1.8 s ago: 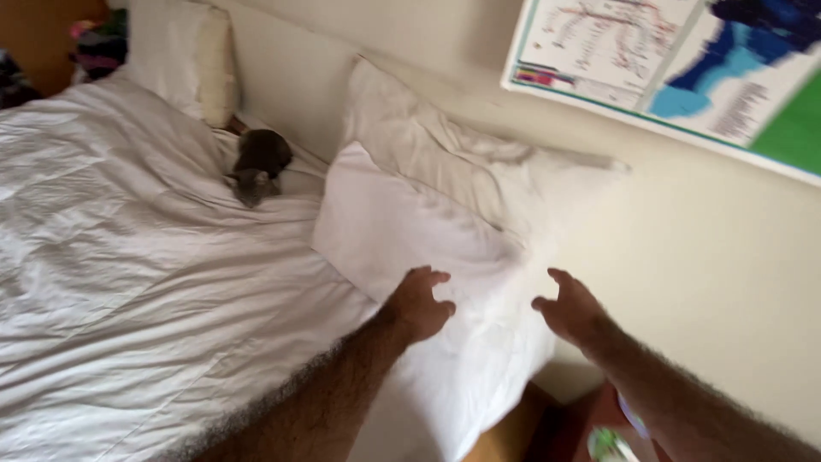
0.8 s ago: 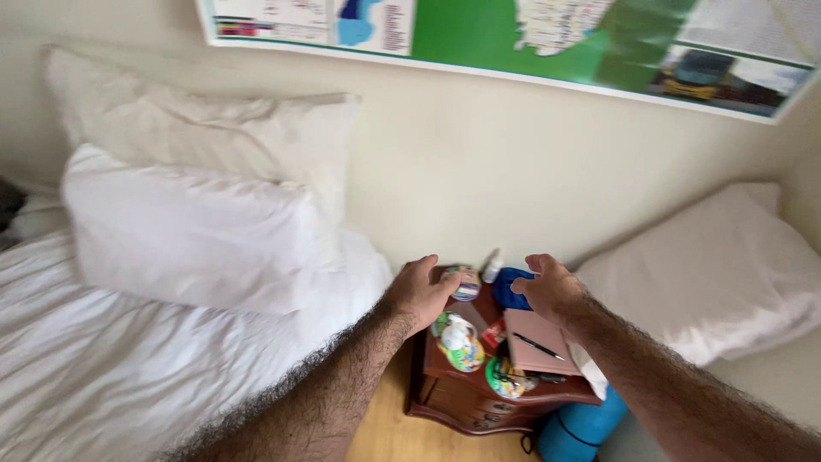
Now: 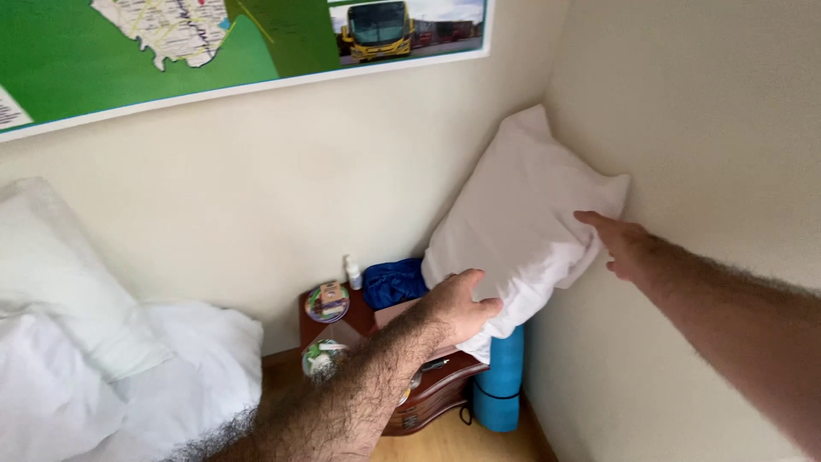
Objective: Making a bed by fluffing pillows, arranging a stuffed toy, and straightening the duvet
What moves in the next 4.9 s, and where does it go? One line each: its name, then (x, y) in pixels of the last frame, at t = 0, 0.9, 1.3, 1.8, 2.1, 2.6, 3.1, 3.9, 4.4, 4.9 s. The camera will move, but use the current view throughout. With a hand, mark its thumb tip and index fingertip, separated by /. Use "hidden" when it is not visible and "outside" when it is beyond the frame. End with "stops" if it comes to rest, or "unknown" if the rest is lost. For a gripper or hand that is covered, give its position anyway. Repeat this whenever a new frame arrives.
white pillow with purple tag: (520, 225) (520, 233) (396, 268) outside hidden hidden hidden hidden hidden hidden
left hand: (498, 299)/(480, 276) (404, 331)/(408, 324) (212, 451)/(219, 433) unknown
right hand: (571, 217)/(612, 234) (582, 182)/(613, 176) (399, 212)/(410, 182) unknown

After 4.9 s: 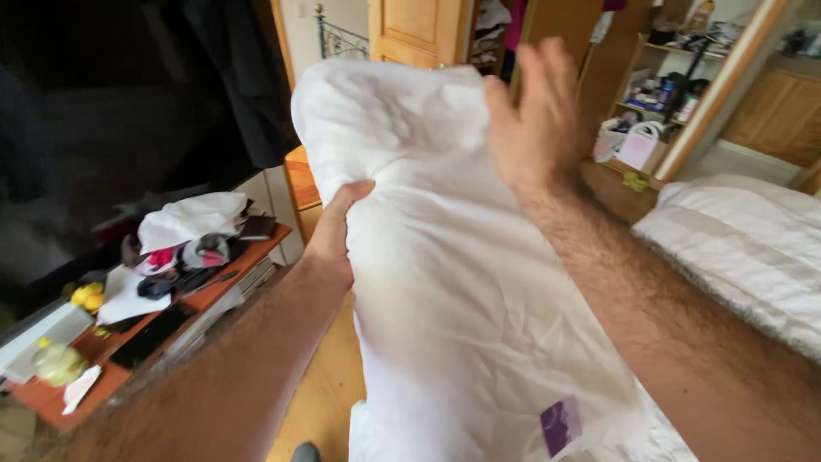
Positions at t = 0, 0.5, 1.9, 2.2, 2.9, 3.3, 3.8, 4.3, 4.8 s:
white pillow with purple tag: (455, 269) (432, 159) (554, 73) (594, 77) (615, 72) (640, 83) (700, 87) (724, 84) (769, 59)
left hand: (374, 186)/(383, 195) (405, 82)/(428, 98) (552, 28)/(550, 44) (596, 28)/(601, 42) (635, 61)/(641, 57) (658, 45)/(656, 31) (723, 17)/(720, 26) (739, 32)/(741, 53) (781, 10)/(797, 29)
right hand: (494, 79)/(524, 47) (432, 96)/(455, 88) (597, 86)/(625, 81) (605, 97)/(615, 89) (646, 31)/(672, 53) (676, 34)/(693, 51) (736, 59)/(750, 75) (811, 47)/outside outside

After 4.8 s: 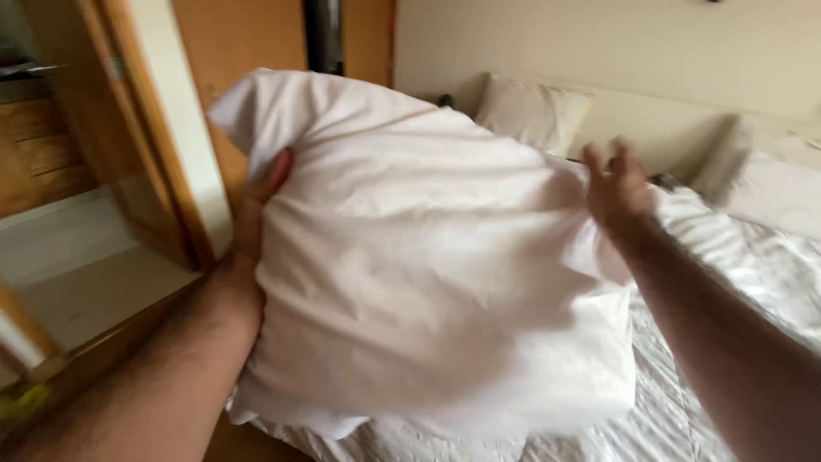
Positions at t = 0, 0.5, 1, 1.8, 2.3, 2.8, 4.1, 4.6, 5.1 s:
white pillow with purple tag: (430, 257) (443, 241) (496, 297) (382, 382) (262, 274) outside (158, 128) (200, 106) (254, 112)
left hand: (298, 152)/(304, 161) (341, 137)/(371, 143) (448, 185)/(466, 192) (305, 254)/(359, 243) (65, 325)/(116, 342) outside (135, 83)/(148, 93) (157, 55)/(176, 85) (228, 73)/(239, 97)
right hand: (608, 152)/(623, 144) (619, 229)/(611, 261) (692, 223)/(712, 228) outside (340, 229)/(331, 234) (76, 156)/(103, 169) (186, 59)/(224, 43) (225, 66)/(241, 94) (275, 81)/(292, 105)

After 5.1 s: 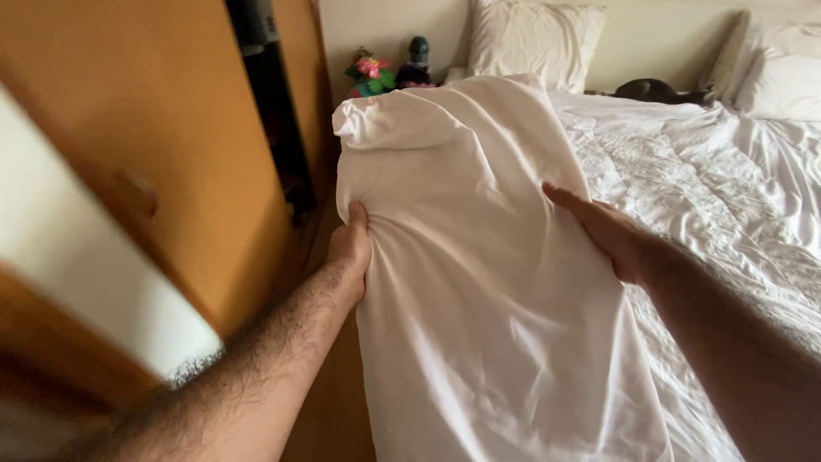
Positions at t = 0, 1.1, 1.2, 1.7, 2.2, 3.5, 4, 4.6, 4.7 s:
white pillow with purple tag: (494, 276) (464, 63) (455, 49) (471, 47) (533, 41) (546, 29) (531, 74) (559, 35) (560, 29)
left hand: (360, 193)/(360, 228) outside/(430, 22) outside/(424, 12) outside/(454, 15) (516, 8)/(506, 30) outside/(550, 20) (523, 34)/(519, 39) outside outside
right hand: (542, 183)/(549, 216) (527, 82)/(532, 110) (513, 68)/(516, 96) (521, 59)/(512, 78) (582, 29)/(578, 44) (580, 24)/(576, 33) (571, 76)/(573, 100) (630, 70)/(626, 84) (630, 71)/(628, 85)

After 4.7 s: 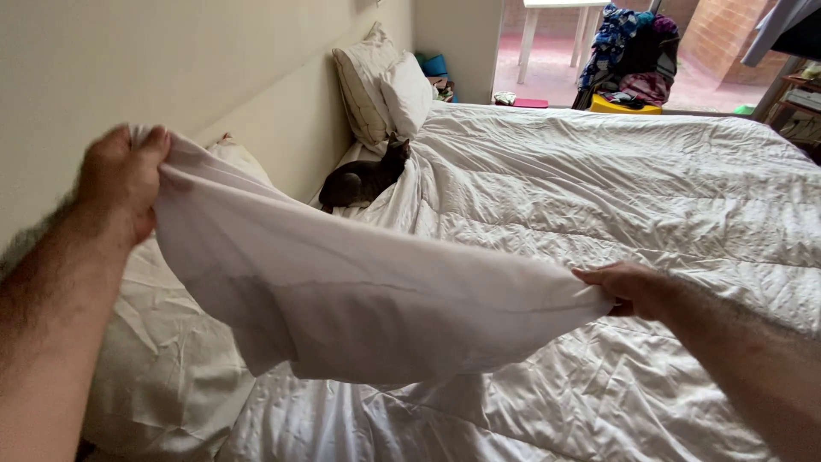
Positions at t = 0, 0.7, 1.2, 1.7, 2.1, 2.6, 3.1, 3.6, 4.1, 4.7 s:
white pillow with purple tag: (372, 295) (413, 330) (418, 300) (467, 292) (501, 267) (531, 282) (537, 263) (540, 194) (499, 258) (538, 294)
left hand: (166, 133)/(163, 151) (233, 237)/(243, 245) (345, 89)/(341, 125) (417, 242)/(404, 204) (345, 236)/(348, 250) (357, 198)/(369, 209) (368, 168)/(381, 180) (386, 91)/(400, 96) (355, 180)/(361, 173) (418, 286)/(424, 258)
right hand: (582, 264)/(589, 279) (636, 292)/(643, 294) (532, 236)/(555, 205) (483, 122)/(488, 124) (604, 94)/(598, 54) (629, 137)/(598, 103) (650, 80)/(659, 109) outside outside outside

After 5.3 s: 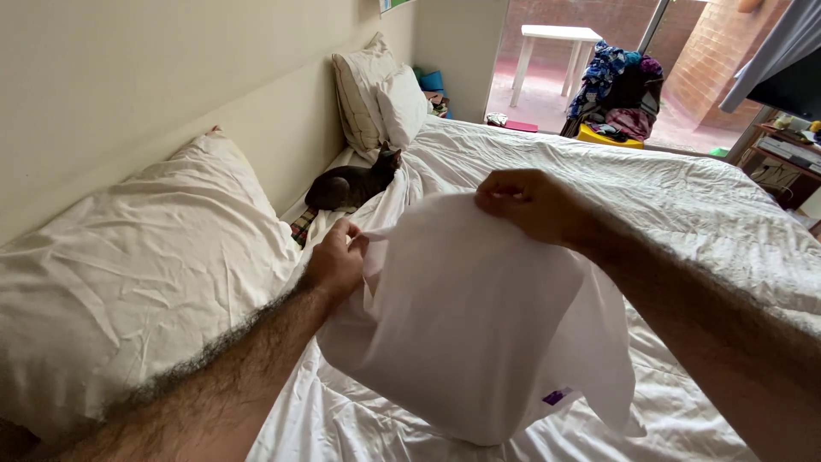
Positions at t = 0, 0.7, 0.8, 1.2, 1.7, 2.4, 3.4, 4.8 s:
white pillow with purple tag: (468, 321) (473, 318) (471, 315) (472, 342) (456, 345) (435, 353) (389, 387) (266, 350)
left hand: (368, 234)/(365, 237) (363, 231)/(354, 253) (358, 213)/(354, 237) (391, 281)/(391, 296) (429, 262)/(413, 230) (415, 287)/(401, 244) (257, 363)/(237, 385) (139, 457)/outside
right hand: (476, 203)/(475, 209) (503, 199)/(504, 201) (511, 201)/(505, 200) (495, 230)/(491, 237) (444, 228)/(445, 236) (590, 369)/(605, 428) (521, 304)/(519, 304) (370, 242)/(376, 248)

